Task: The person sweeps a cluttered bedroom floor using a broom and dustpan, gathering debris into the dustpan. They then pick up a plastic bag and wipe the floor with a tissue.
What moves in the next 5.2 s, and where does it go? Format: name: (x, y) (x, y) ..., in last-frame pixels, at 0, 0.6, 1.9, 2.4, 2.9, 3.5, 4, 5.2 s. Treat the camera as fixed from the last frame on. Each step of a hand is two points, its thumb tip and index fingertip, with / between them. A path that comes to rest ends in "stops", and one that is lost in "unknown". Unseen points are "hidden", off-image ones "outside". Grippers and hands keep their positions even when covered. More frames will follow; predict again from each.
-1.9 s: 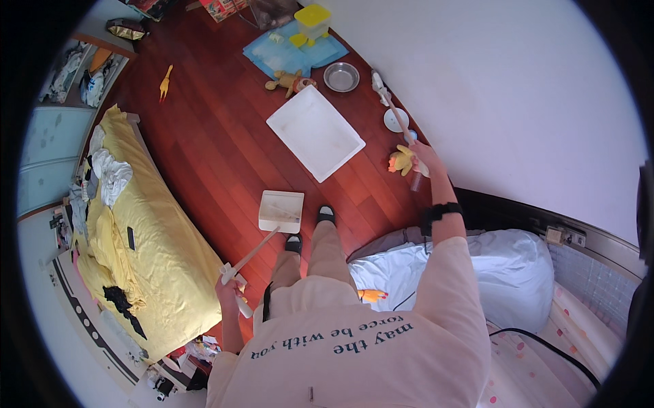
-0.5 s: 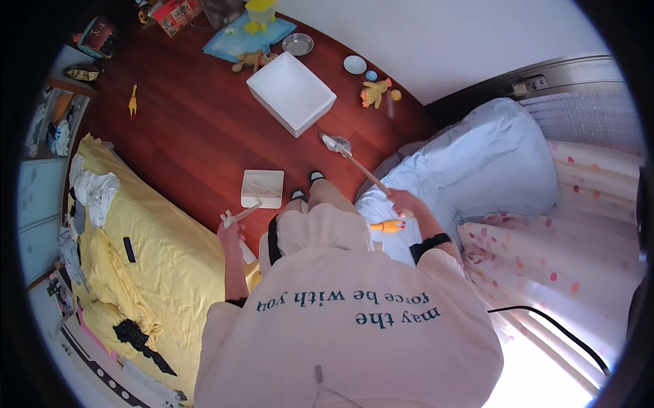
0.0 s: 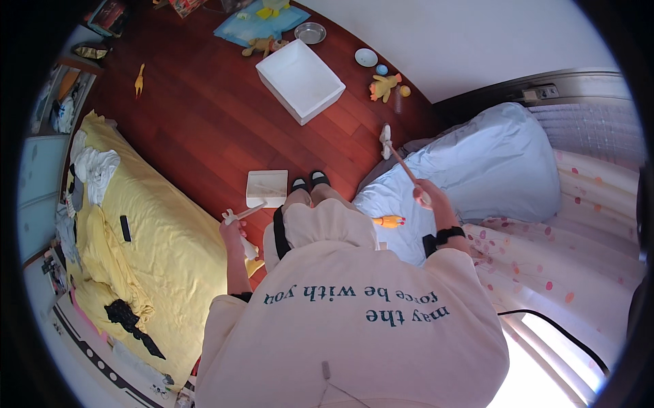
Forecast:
broom with pink handle: (404, 166) (365, 166) (340, 155) (343, 157) (325, 154) (273, 153) (303, 138) (274, 122)
white long-handled dustpan: (267, 190) (268, 181) (239, 195) (247, 178) (237, 162) (234, 159) (232, 167) (216, 195)
left hand: (236, 222)/(238, 217) (242, 217)/(243, 213) (228, 242)/(223, 231) (227, 202)/(228, 194) (218, 173)/(220, 170) (216, 161)/(217, 160) (217, 194)/(217, 189) (212, 235)/(209, 229)
right hand: (415, 180)/(414, 185) (393, 185)/(399, 193) (378, 172)/(377, 175) (369, 165)/(374, 171) (350, 164)/(355, 169) (309, 152)/(314, 157) (337, 146)/(340, 151) (304, 116)/(309, 122)

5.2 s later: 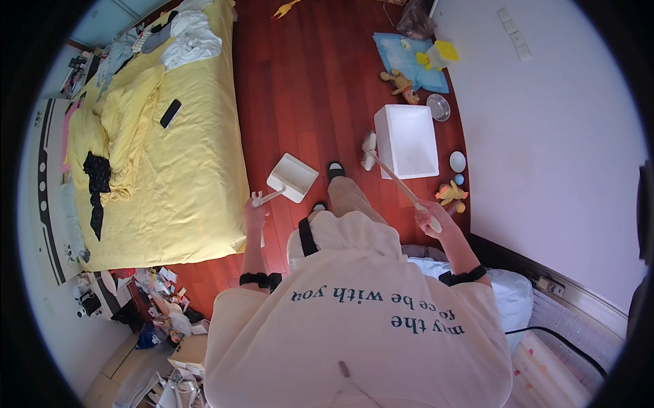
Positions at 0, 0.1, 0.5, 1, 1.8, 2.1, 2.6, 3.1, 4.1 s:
broom with pink handle: (396, 181) (405, 174) (389, 132) (317, 78) (337, 4) (312, 7) (294, 44) (264, 54) (265, 100)
white long-handled dustpan: (291, 178) (290, 173) (281, 147) (262, 112) (254, 109) (263, 104) (294, 116) (308, 137) (309, 147)
left hand: (259, 206)/(259, 198) (257, 204)/(257, 196) (249, 196)/(248, 188) (232, 172)/(233, 167) (257, 158)/(254, 157) (288, 158)/(287, 155) (328, 164)/(328, 162) (361, 175)/(354, 174) (371, 185)/(362, 186)
right hand: (420, 199)/(420, 206) (423, 189)/(421, 195) (408, 135)/(404, 135) (329, 84)/(330, 84) (351, 6)/(352, 7) (325, 9)/(327, 9) (316, 32)/(322, 32) (281, 47)/(285, 49) (285, 69)/(283, 73)

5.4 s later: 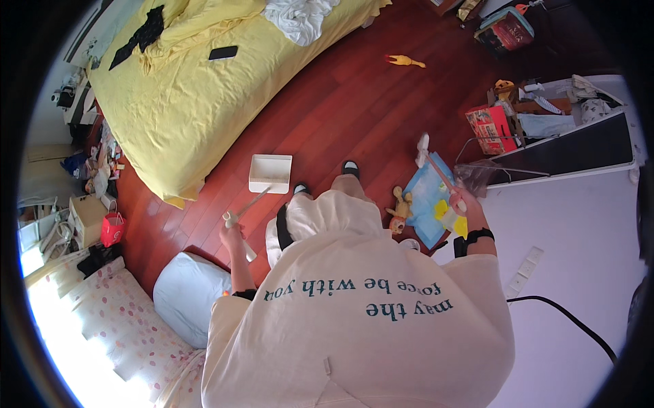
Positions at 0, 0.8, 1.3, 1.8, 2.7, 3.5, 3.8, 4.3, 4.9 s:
broom with pink handle: (439, 172) (446, 154) (487, 152) (487, 144) (494, 136) (453, 134) (464, 117) (471, 87) (420, 108)
white long-handled dustpan: (270, 174) (303, 154) (335, 135) (345, 127) (354, 121) (342, 126) (336, 121) (336, 112) (319, 134)
left hand: (235, 226)/(238, 224) (265, 198)/(267, 194) (273, 183)/(274, 180) (275, 187)/(275, 183) (285, 170)/(286, 169) (287, 169)/(286, 166) (287, 168)/(286, 161) (284, 178)/(277, 171) (276, 194)/(273, 186)
right hand: (454, 186)/(453, 191) (471, 174)/(471, 180) (493, 166)/(492, 169) (487, 152)/(484, 153) (506, 155)/(506, 160) (468, 158)/(464, 160) (493, 142)/(491, 147) (476, 96)/(477, 98) (438, 130)/(435, 132)

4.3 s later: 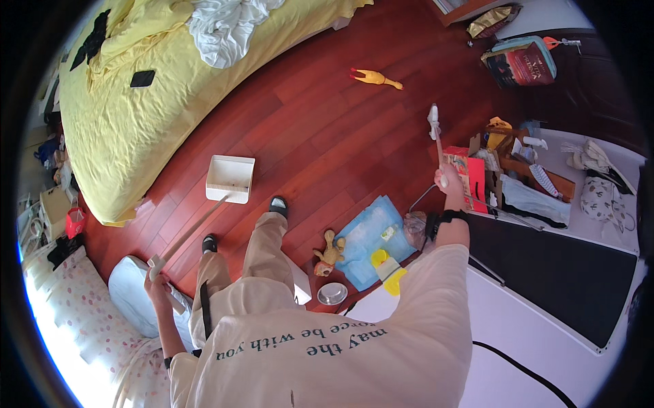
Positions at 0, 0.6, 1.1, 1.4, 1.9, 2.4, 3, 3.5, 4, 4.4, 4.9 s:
broom with pink handle: (439, 149) (333, 190) (324, 183) (307, 158) (271, 238) (282, 245) (255, 224) (250, 253) (275, 245) (256, 248) (211, 261)
white long-handled dustpan: (230, 181) (203, 215) (184, 237) (180, 250) (182, 263) (180, 260) (178, 271) (175, 273) (179, 248) (176, 237) (175, 236)
left hand: (161, 276)/(158, 263) (161, 282)/(160, 270) (164, 299)/(163, 291) (166, 312)/(165, 305) (167, 306)/(167, 300) (169, 307)/(166, 297) (171, 313)/(169, 304) (170, 311)/(169, 302) (163, 277)/(160, 267) (153, 240)/(153, 231) (150, 231)/(148, 225)
right hand: (441, 163)/(441, 166) (348, 227)/(346, 227) (354, 207)/(356, 216) (323, 181)/(323, 187) (311, 272)/(308, 265) (302, 264)/(305, 271) (279, 239)/(284, 247) (279, 279)/(284, 276) (306, 275)/(308, 272) (275, 265)/(277, 270) (247, 283)/(250, 287)

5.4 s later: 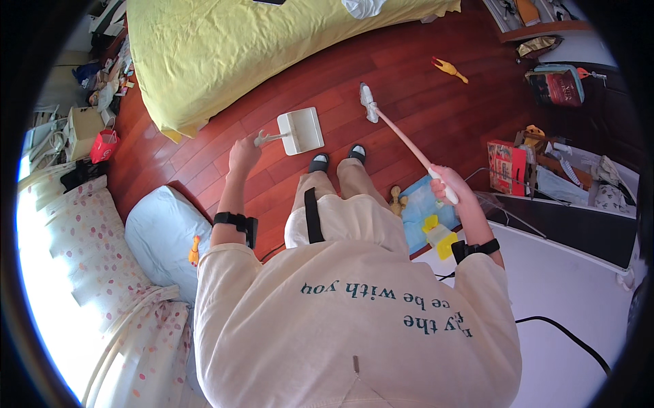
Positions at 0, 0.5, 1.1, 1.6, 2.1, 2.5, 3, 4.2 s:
broom with pink handle: (408, 142) (351, 156) (410, 177) (465, 169) (515, 132) (540, 122) (555, 118) (532, 12)
white long-handled dustpan: (299, 132) (294, 140) (318, 134) (400, 96) (461, 51) (500, 37) (520, 29) outside
left hand: (256, 144)/(258, 135) (254, 144)/(254, 138) (269, 149)/(270, 141) (353, 87)/(347, 90) (423, 30)/(421, 30) (477, 16)/(475, 15) (505, 15)/(501, 12) outside
right hand: (432, 165)/(433, 172) (382, 172)/(383, 179) (450, 225)/(456, 240) (478, 227)/(469, 217) (516, 154)/(514, 151) (542, 141)/(541, 140) (558, 127)/(558, 128) (543, 24)/(544, 26)

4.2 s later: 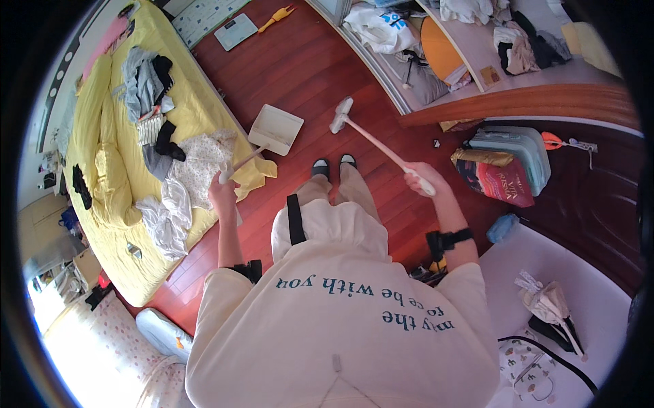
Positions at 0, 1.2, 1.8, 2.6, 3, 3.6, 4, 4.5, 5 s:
broom with pink handle: (379, 144) (359, 84) (359, 25) (366, 126) (367, 180) (364, 188) (391, 196) (330, 229) (327, 244)
white long-handled dustpan: (275, 131) (282, 138) (299, 142) (364, 227) (383, 254) (382, 258) (379, 254) (386, 260) (425, 268)
left hand: (230, 183)/(226, 169) (257, 199)/(249, 189) (319, 226)/(306, 222) (402, 275)/(389, 275) (413, 281)/(403, 282) (417, 278)/(408, 280) (420, 279)/(411, 281) (449, 273)/(441, 276) (469, 263)/(463, 267)
right hand: (406, 165)/(407, 171) (381, 81)/(384, 85) (371, 21)/(374, 22) (377, 124)/(380, 125) (377, 158)/(378, 153) (389, 172)/(386, 171) (409, 176)/(400, 174) (344, 211)/(341, 205) (338, 226)/(334, 221)

